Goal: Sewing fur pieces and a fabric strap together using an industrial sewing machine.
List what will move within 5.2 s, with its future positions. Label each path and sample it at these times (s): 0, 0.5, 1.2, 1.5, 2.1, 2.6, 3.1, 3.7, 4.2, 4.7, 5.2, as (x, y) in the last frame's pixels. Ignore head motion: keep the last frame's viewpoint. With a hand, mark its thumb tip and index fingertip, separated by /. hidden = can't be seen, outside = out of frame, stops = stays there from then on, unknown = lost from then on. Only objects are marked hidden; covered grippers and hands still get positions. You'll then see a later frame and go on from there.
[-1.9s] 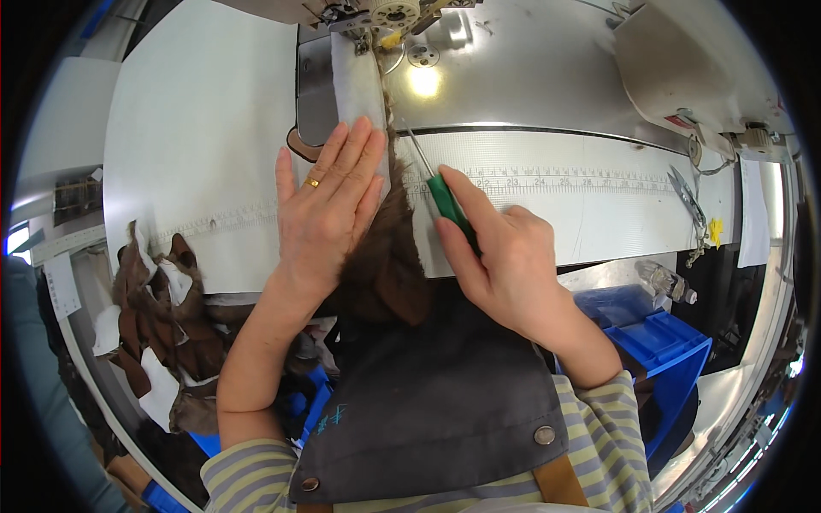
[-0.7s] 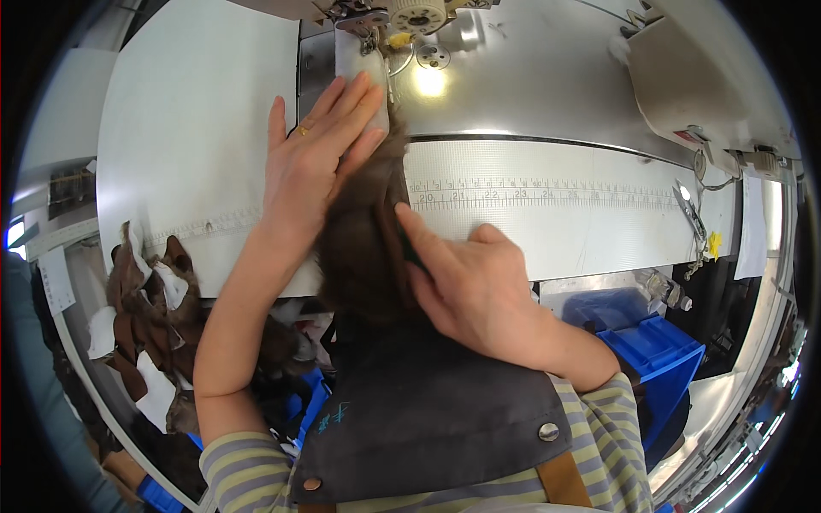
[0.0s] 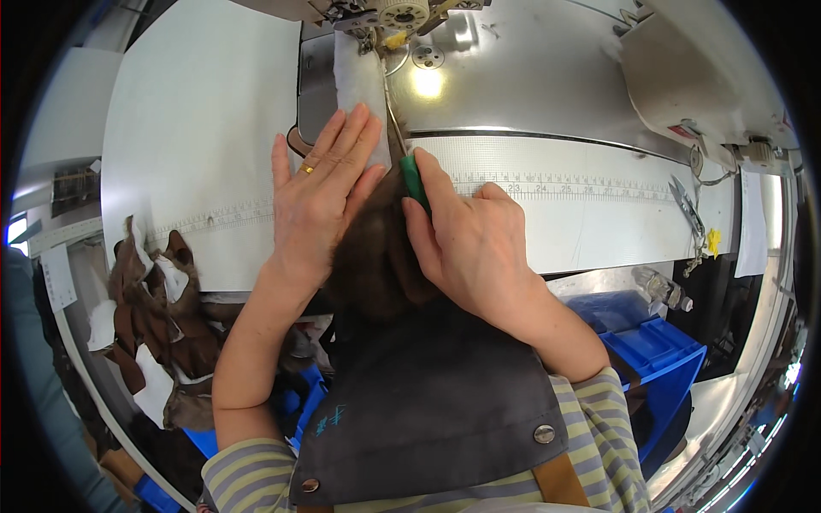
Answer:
green-handled awl: (409, 171) (421, 221) (481, 235) (405, 327) (459, 274) (449, 210) (379, 224) (496, 199) (409, 124) (402, 182) (408, 122)
brown fur piece with white backing and strap: (383, 194) (388, 193) (372, 174) (375, 176) (349, 171) (362, 159) (371, 155) (380, 163) (382, 166) stops
right hand: (417, 203)/(419, 153) (447, 244)/(423, 189) (451, 253)/(459, 214) (399, 328)/(415, 316) (416, 293)/(446, 287) (457, 237)/(453, 180) (396, 238)/(384, 204) (502, 234)/(506, 205) (410, 150)/(425, 127) (431, 212)/(415, 170) (418, 147)/(432, 123)

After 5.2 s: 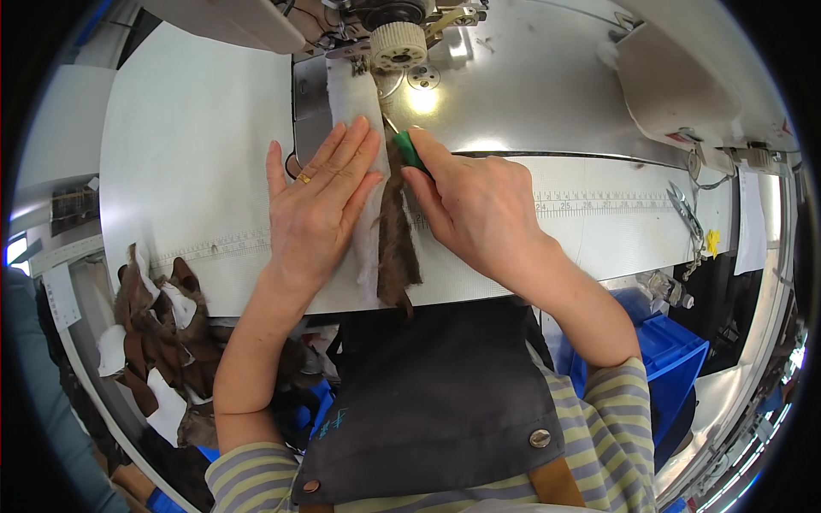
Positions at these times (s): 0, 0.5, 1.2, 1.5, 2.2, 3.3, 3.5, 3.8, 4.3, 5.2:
green-handled awl: (405, 146) (403, 196) (410, 156) (410, 153) (409, 175) (344, 269) (457, 172) (413, 169) (405, 188) (415, 160)
brown fur piece with white backing and strap: (386, 192) (382, 182) (381, 163) (381, 162) (380, 148) (382, 144) (381, 140) (379, 137) (381, 139) (375, 127)
left hand: (366, 175)/(374, 136) (364, 164)/(373, 130) (370, 175)/(373, 132) (369, 173)/(372, 133) (365, 162)/(373, 125) (368, 149)/(373, 115) (367, 157)/(373, 119) (363, 159)/(373, 121) (367, 164)/(373, 129) (371, 170)/(378, 135)
right hand: (417, 172)/(430, 146) (430, 227)/(417, 184) (417, 192)/(421, 145) (417, 183)/(419, 139) (441, 206)/(417, 157) (365, 274)/(366, 254) (479, 205)/(476, 155) (431, 209)/(427, 148) (426, 204)/(413, 146) (438, 190)/(419, 135)

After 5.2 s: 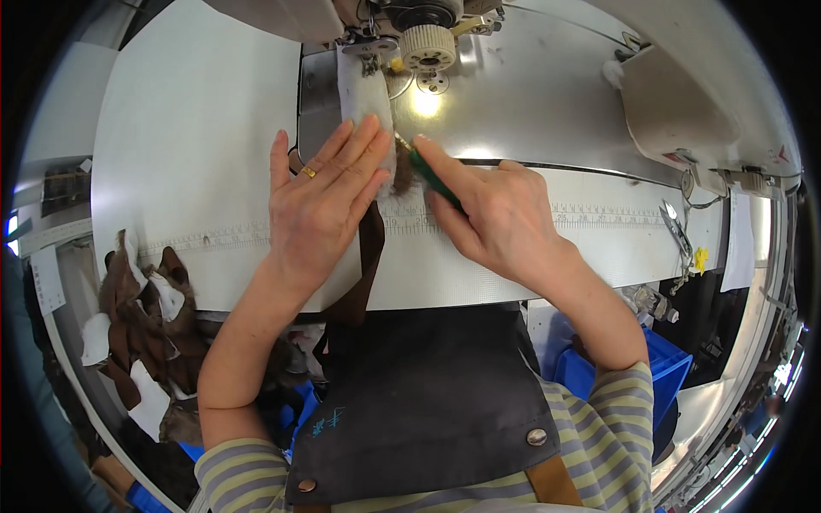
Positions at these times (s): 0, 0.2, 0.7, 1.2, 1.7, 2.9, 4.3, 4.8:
green-handled awl: (419, 164) (422, 192) (426, 162) (406, 166) (448, 194) (512, 153) (573, 120) (585, 100)
brown fur piece with white backing and strap: (382, 128) (383, 126) (383, 112) (377, 104) (373, 98) (351, 76) (122, 458) hidden
left hand: (374, 171)/(384, 136) (375, 172)/(385, 137) (370, 134)/(378, 104) (361, 147)/(378, 117) (365, 156)/(380, 122) (361, 138)/(366, 125) (82, 427)/(81, 413) (101, 368)/(76, 346)
right hand: (440, 195)/(426, 140) (449, 219)/(422, 164) (449, 192)/(426, 136) (417, 199)/(412, 140) (463, 229)/(454, 170) (511, 186)/(516, 135) (581, 140)/(582, 111) (592, 115)/(598, 86)

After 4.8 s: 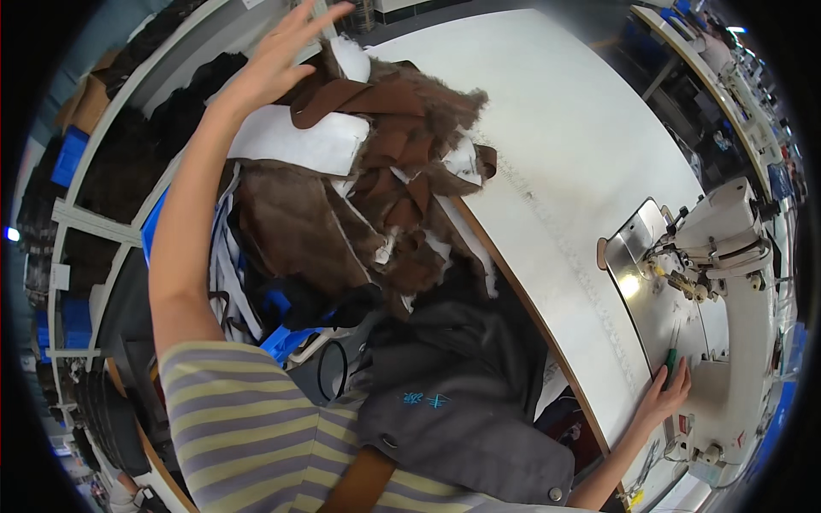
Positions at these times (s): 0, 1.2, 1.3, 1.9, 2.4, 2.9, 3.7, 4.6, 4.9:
brown fur piece with white backing and strap: hidden (640, 424) (632, 421) (603, 426) (619, 382) (625, 346) (608, 355) (599, 360) (597, 360)
left hand: (299, 66)/(329, 29) (657, 407)/(648, 404) (652, 420)/(645, 417) (628, 399)/(630, 396) (639, 369)/(636, 368) (633, 335)/(630, 343) (608, 342)/(623, 350) (591, 353)/(603, 348) (590, 350)/(599, 339)
right hand: (670, 366)/(684, 356) (624, 448)/(637, 438) (591, 446)/(610, 430) (587, 478)/(609, 473) (624, 390)/(621, 390) (592, 367)/(614, 350) (608, 368)/(615, 372) (599, 369)/(608, 374) (598, 370)/(607, 376)

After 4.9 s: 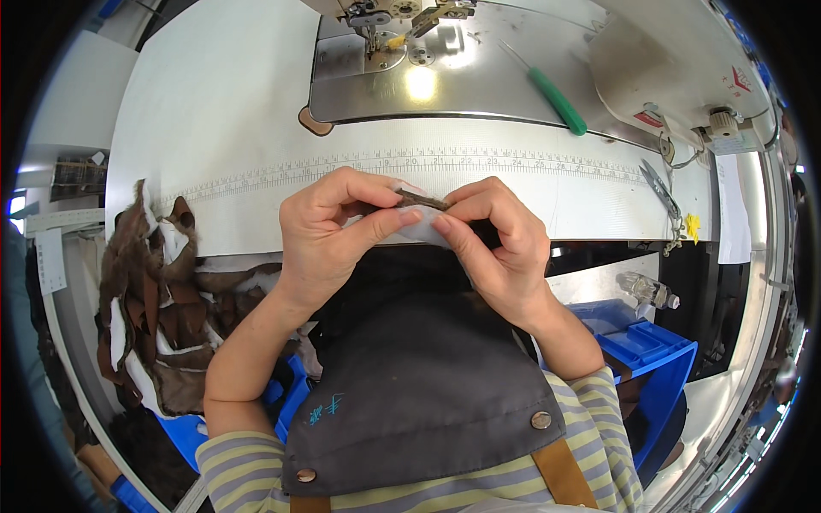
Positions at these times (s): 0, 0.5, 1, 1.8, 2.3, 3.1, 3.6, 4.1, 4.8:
brown fur piece with white backing and strap: (418, 218) (376, 242) (361, 179) (377, 161) (377, 156) (380, 158) (379, 222) (359, 243) (382, 236)
left hand: (400, 217)/(388, 202) (336, 174)/(340, 146) (367, 83)/(378, 69) (332, 89)/(363, 68) (343, 70)/(360, 57) (337, 68)/(346, 61) (382, 293)/(390, 300) (356, 332)/(373, 315) (323, 231)/(318, 252)
right hand: (438, 222)/(452, 218) (387, 235)/(359, 195) (390, 136)/(359, 118) (391, 111)/(386, 99) (390, 97)/(389, 90) (405, 98)/(418, 94) (398, 353)/(425, 361) (398, 92)/(381, 124) (381, 278)/(374, 287)

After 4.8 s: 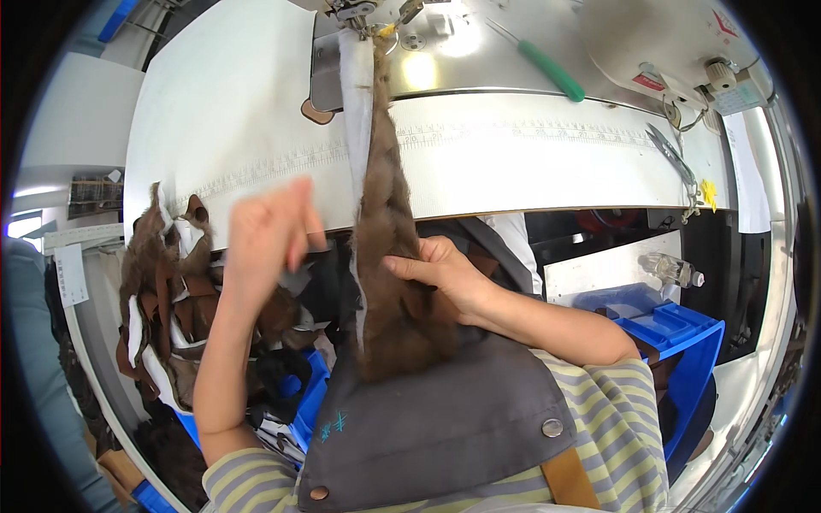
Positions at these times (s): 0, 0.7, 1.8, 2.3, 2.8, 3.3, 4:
green-handled awl: (539, 60) (539, 60) (394, 120) (410, 153) (407, 125) (401, 112) (434, 147)
brown fur piece with white backing and strap: (385, 218) (383, 190) (383, 177) (383, 174) (376, 159) (380, 163) (378, 167)
left hand: (321, 212)/(320, 236) (373, 135)/(368, 89) (370, 135)/(366, 86) (368, 131)/(370, 92) (365, 104)/(371, 73) (364, 128)/(370, 86) (366, 137)/(375, 102)
right hand: (386, 260)/(381, 270) (536, 98)/(553, 78) (411, 150)/(409, 111) (443, 188)/(421, 133) (434, 161)/(417, 106) (413, 155)/(412, 101) (450, 198)/(448, 141)

